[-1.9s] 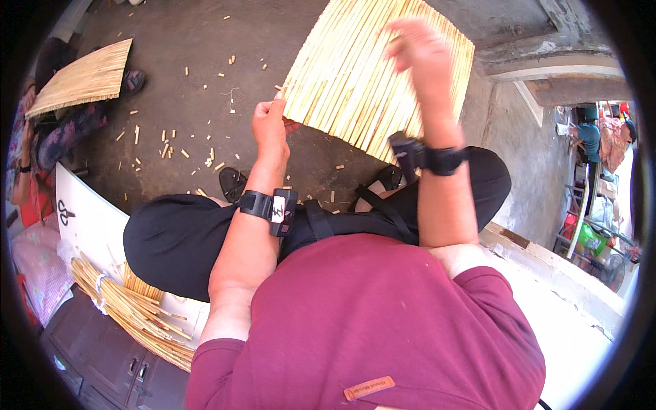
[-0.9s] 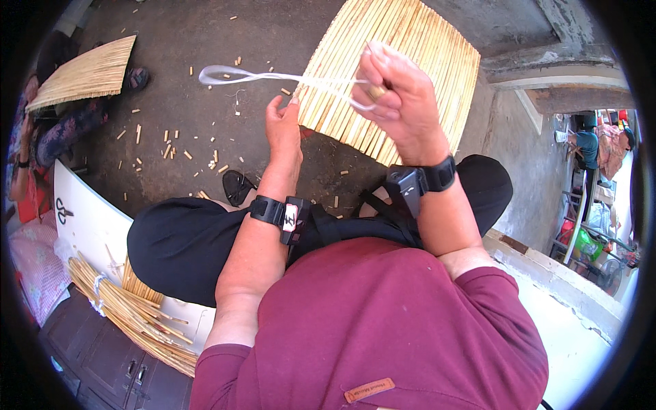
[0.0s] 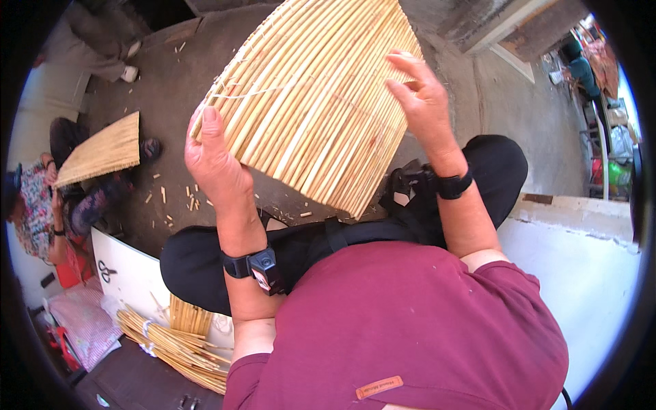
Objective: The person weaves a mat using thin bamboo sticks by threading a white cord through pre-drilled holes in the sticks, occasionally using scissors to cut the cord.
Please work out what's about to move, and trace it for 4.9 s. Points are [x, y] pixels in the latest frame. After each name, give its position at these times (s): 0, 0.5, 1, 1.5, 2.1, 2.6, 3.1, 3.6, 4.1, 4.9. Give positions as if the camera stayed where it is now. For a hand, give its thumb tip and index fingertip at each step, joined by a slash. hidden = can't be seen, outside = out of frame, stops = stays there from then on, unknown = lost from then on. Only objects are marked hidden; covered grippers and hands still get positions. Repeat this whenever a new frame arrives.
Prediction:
woven bamboo stick mat: [318, 102] [380, 128] [356, 123] [339, 150] [367, 145] [371, 144] [363, 135] [442, 134] stops
white cord: [261, 92] [261, 92] [261, 92] [384, 111] [319, 128] [395, 122] [379, 144] [362, 146] [386, 175] [388, 185]
left hand: [207, 110]/[218, 93] [277, 123]/[268, 96] [287, 106]/[282, 87] [289, 109]/[283, 94] [315, 115]/[313, 107] [304, 135]/[293, 113] [271, 121]/[263, 102] [378, 153]/[400, 128] [399, 170]/[399, 170] [395, 179]/[386, 187]
right hand: [391, 81]/[390, 59] [339, 146]/[308, 147] [323, 138]/[294, 143] [381, 158]/[375, 165] [412, 117]/[410, 154] [473, 131]/[469, 147] [460, 179]/[461, 180] [434, 209]/[436, 210] [441, 223]/[438, 227] [474, 185]/[472, 186]

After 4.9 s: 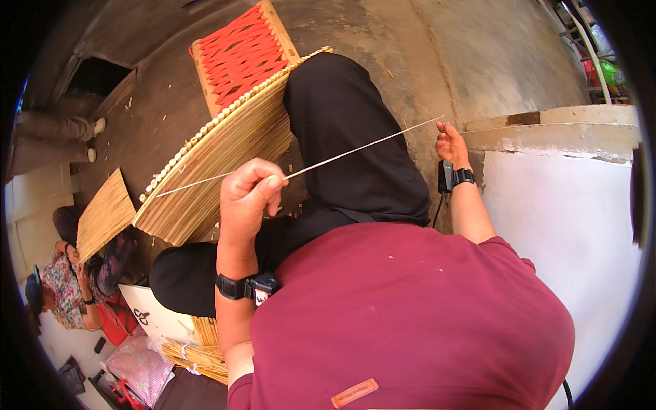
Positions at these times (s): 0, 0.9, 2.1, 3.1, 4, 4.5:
woven bamboo stick mat: [220, 154] [220, 154] [213, 159] [216, 148] [216, 142] [266, 141]
white cord: [328, 161] [314, 159] [353, 133] [355, 131] [356, 128] [369, 125]
long metal needle: hidden hidden [197, 151] [204, 139] [206, 134] [288, 184]
left hand: [277, 172]/[277, 181] [208, 246]/[214, 233] [173, 157]/[168, 156] [174, 140]/[170, 139] [171, 136]/[171, 133] [246, 193]/[225, 186]
right hand: [446, 124]/[444, 125] [438, 122]/[437, 121] [223, 160]/[210, 149] [231, 150]/[205, 132] [234, 147]/[209, 124] [306, 189]/[267, 179]

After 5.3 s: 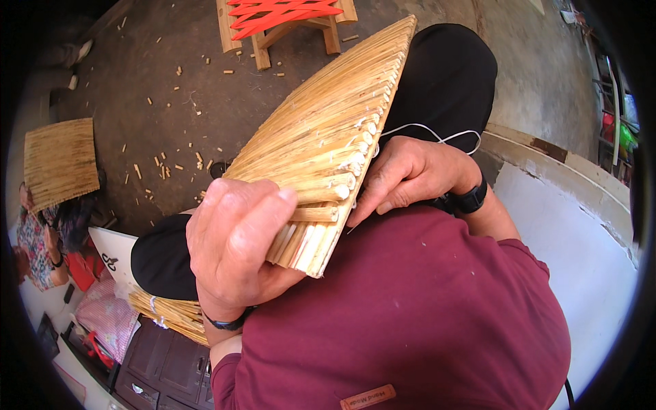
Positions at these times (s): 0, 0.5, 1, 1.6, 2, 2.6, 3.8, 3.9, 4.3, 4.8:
woven bamboo stick mat: [323, 138] [320, 134] [269, 71] [272, 54] [275, 62] [272, 64] [327, 61] [328, 61] [334, 57] [335, 46]
white cord: [436, 135] [432, 132] [276, 73] [464, 120] [463, 121] [464, 122] [358, 72] [358, 72] [485, 136] [484, 134]
long metal needle: [353, 228] [349, 228] [303, 112] [283, 46] [273, 48] [278, 61] [351, 91] [352, 90] [344, 84] [321, 80]
left hand: [333, 240]/[297, 199] [308, 221]/[296, 188] [189, 100]/[160, 99] [194, 47]/[192, 31] [192, 49]/[191, 30] [203, 67]/[196, 47] [306, 98]/[286, 67] [306, 98]/[286, 67] [303, 93]/[283, 63] [291, 98]/[270, 68]
right hand: [380, 212]/[352, 219] [375, 209]/[349, 214] [349, 133]/[306, 117] [323, 84]/[280, 24] [311, 84]/[268, 25] [314, 101]/[268, 52] [377, 117]/[346, 96] [378, 118]/[346, 96] [370, 106]/[342, 86] [348, 97]/[324, 89]

